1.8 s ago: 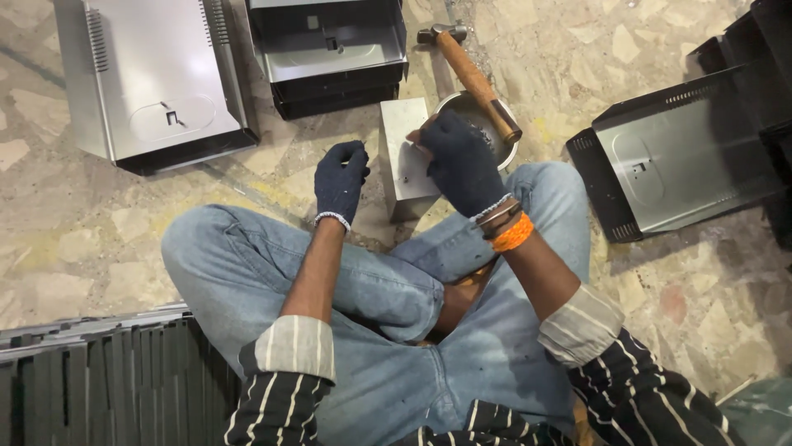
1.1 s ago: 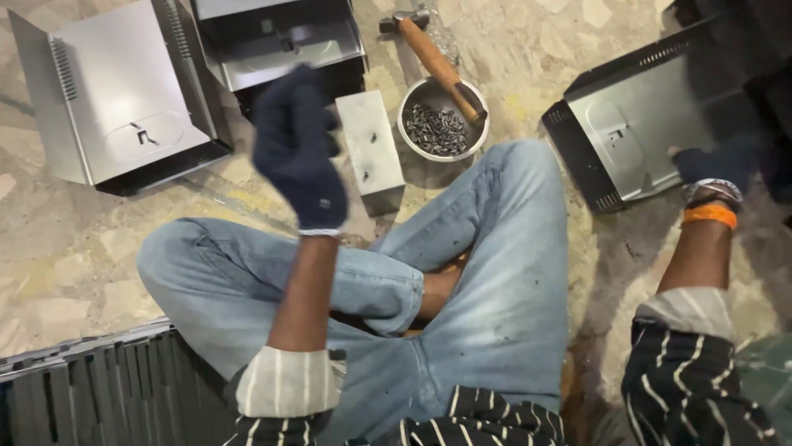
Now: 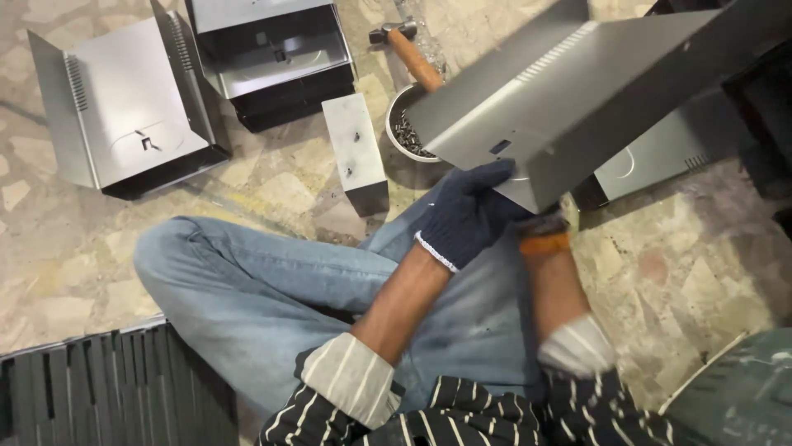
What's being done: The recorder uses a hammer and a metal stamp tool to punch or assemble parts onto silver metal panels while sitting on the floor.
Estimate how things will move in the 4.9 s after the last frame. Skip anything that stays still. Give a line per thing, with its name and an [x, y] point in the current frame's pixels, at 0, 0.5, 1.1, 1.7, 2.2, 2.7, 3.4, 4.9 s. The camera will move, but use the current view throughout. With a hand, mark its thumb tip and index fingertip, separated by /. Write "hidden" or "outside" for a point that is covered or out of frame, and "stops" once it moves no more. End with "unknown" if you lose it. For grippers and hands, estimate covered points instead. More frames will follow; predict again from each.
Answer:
wooden-handled hammer: [415, 59] [415, 59] [415, 59] [415, 59] [415, 59] [415, 59] [415, 59] [416, 42]
silver folded metal panel: [563, 99] [498, 78] [309, 79] [312, 89] [323, 103] [322, 106] [318, 95] [320, 81]
left hand: [503, 168]/[513, 152] [356, 145]/[385, 161] [256, 105]/[272, 97] [265, 118]/[273, 108] [282, 134]/[280, 112] [281, 135]/[280, 115] [283, 135]/[283, 116] [287, 130]/[284, 111]
right hand: [540, 147]/[544, 126] [522, 118]/[492, 101] [411, 138]/[428, 79] [400, 128]/[409, 92] [406, 158]/[419, 110] [406, 156]/[421, 106] [407, 152]/[418, 106] [427, 61]/[435, 48]

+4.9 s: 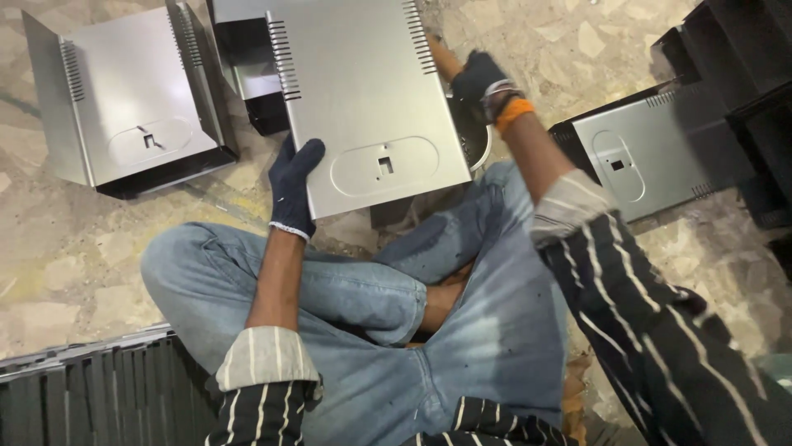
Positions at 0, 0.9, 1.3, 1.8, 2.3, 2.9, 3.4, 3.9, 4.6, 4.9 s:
wooden-handled hammer: [448, 62] [655, 183] [503, 169] [493, 181] [486, 207] [505, 155] [463, 74] [467, 99] stops
silver folded metal panel: [365, 102] [375, 107] [384, 109] [388, 117] [375, 115] [375, 103] [355, 93] [204, 61] [141, 81] [156, 101]
left hand: [317, 143]/[312, 122] [326, 151]/[319, 130] [330, 149]/[322, 130] [332, 154]/[326, 136] [327, 157]/[321, 137] [325, 154]/[324, 134] [289, 165]/[293, 155] [107, 114]/[111, 95] [201, 149]/[158, 128] [335, 159]/[326, 135]
right hand: [455, 82]/[463, 69] [481, 241]/[495, 223] [486, 219]/[511, 195] [463, 237]/[485, 230] [468, 232]/[488, 238] [485, 172]/[496, 192] [461, 106]/[470, 81] [264, 69]/[265, 41] [294, 77]/[288, 55] [437, 153]/[438, 146]

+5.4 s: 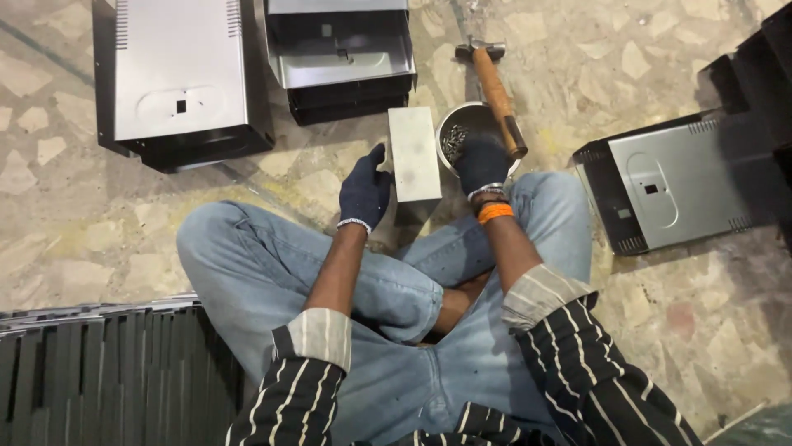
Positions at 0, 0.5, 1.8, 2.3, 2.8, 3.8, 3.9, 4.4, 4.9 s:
silver folded metal panel: [683, 182] [683, 182] [683, 182] [683, 182] [698, 174] [667, 112] [584, 95] [422, 116] [417, 119]
small metal screw: hidden [454, 128] [415, 184] [415, 184] [415, 184] [415, 184] hidden hidden hidden
left hand: [385, 174]/[382, 146] [385, 171]/[379, 141] [389, 167]/[380, 138] [381, 157]/[373, 129] [521, 155]/[527, 139] [580, 189]/[598, 138] [483, 130]/[493, 92] [365, 150]/[360, 127] [362, 151]/[357, 129]
right hand: [460, 157]/[464, 155] [460, 126]/[457, 135] [436, 169]/[441, 160] [439, 154]/[430, 136] [621, 199]/[649, 194] [692, 185]/[658, 166] [637, 168]/[616, 148] [476, 169]/[498, 122] [471, 164]/[492, 121]

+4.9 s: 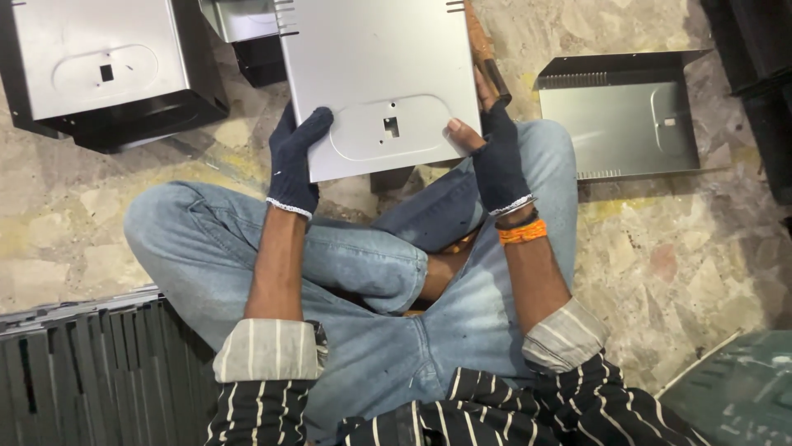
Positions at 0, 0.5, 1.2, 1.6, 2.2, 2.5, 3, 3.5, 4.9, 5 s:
wooden-handled hammer: [484, 56] [484, 56] [484, 56] [484, 56] [484, 56] [484, 56] [472, 25] [544, 48] [469, 198] [494, 166]
silver folded metal panel: [381, 77] [381, 72] [378, 65] [378, 65] [376, 64] [375, 62] [371, 47] [374, 48] [392, 83] [386, 88]
left hand: [326, 117]/[318, 91] [325, 115]/[319, 92] [324, 114]/[319, 96] [323, 117]/[319, 97] [323, 117]/[315, 94] [324, 116]/[316, 93] [323, 114]/[320, 95] [330, 109]/[325, 88] [342, 118]/[335, 100] [342, 118]/[335, 99]
right hand: [451, 125]/[472, 71] [452, 125]/[474, 73] [456, 115]/[475, 68] [455, 115]/[470, 67] [454, 114]/[468, 66] [455, 114]/[469, 68] [477, 53]/[496, 33] [515, 117]/[544, 67] [466, 216]/[480, 183] [483, 186]/[515, 164]

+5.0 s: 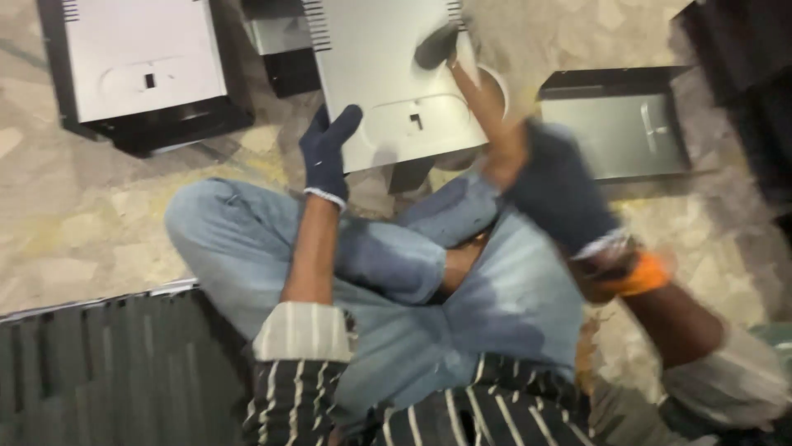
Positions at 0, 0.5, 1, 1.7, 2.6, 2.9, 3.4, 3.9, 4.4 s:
wooden-handled hammer: [497, 136] [489, 128] [497, 136] [473, 33] stops
silver folded metal panel: [394, 74] [393, 59] [392, 46] outside outside outside outside stops
left hand: [351, 107]/[344, 90] [353, 107]/[348, 91] [354, 107]/[347, 88] [269, 104]/[281, 85] [131, 91]/[139, 62] [203, 90]/[222, 93] [363, 113]/[366, 109] stops
right hand: [487, 160]/[516, 140] [476, 147]/[496, 112] [481, 155]/[493, 155] outside [112, 110]/[132, 98] [320, 28]/[320, 28] [474, 110]/[472, 112] [464, 95]/[467, 93] [435, 136]/[423, 119]

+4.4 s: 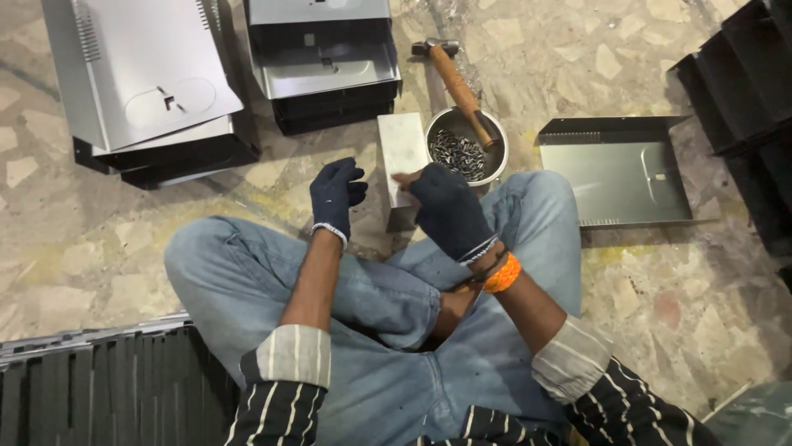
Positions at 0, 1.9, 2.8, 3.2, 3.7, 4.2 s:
silver folded metal panel: [614, 176] [623, 110] [397, 124] stops
left hand: [348, 166]/[352, 161] [500, 145]/[453, 65] [344, 163]/[346, 146] [345, 166]/[345, 150] stops

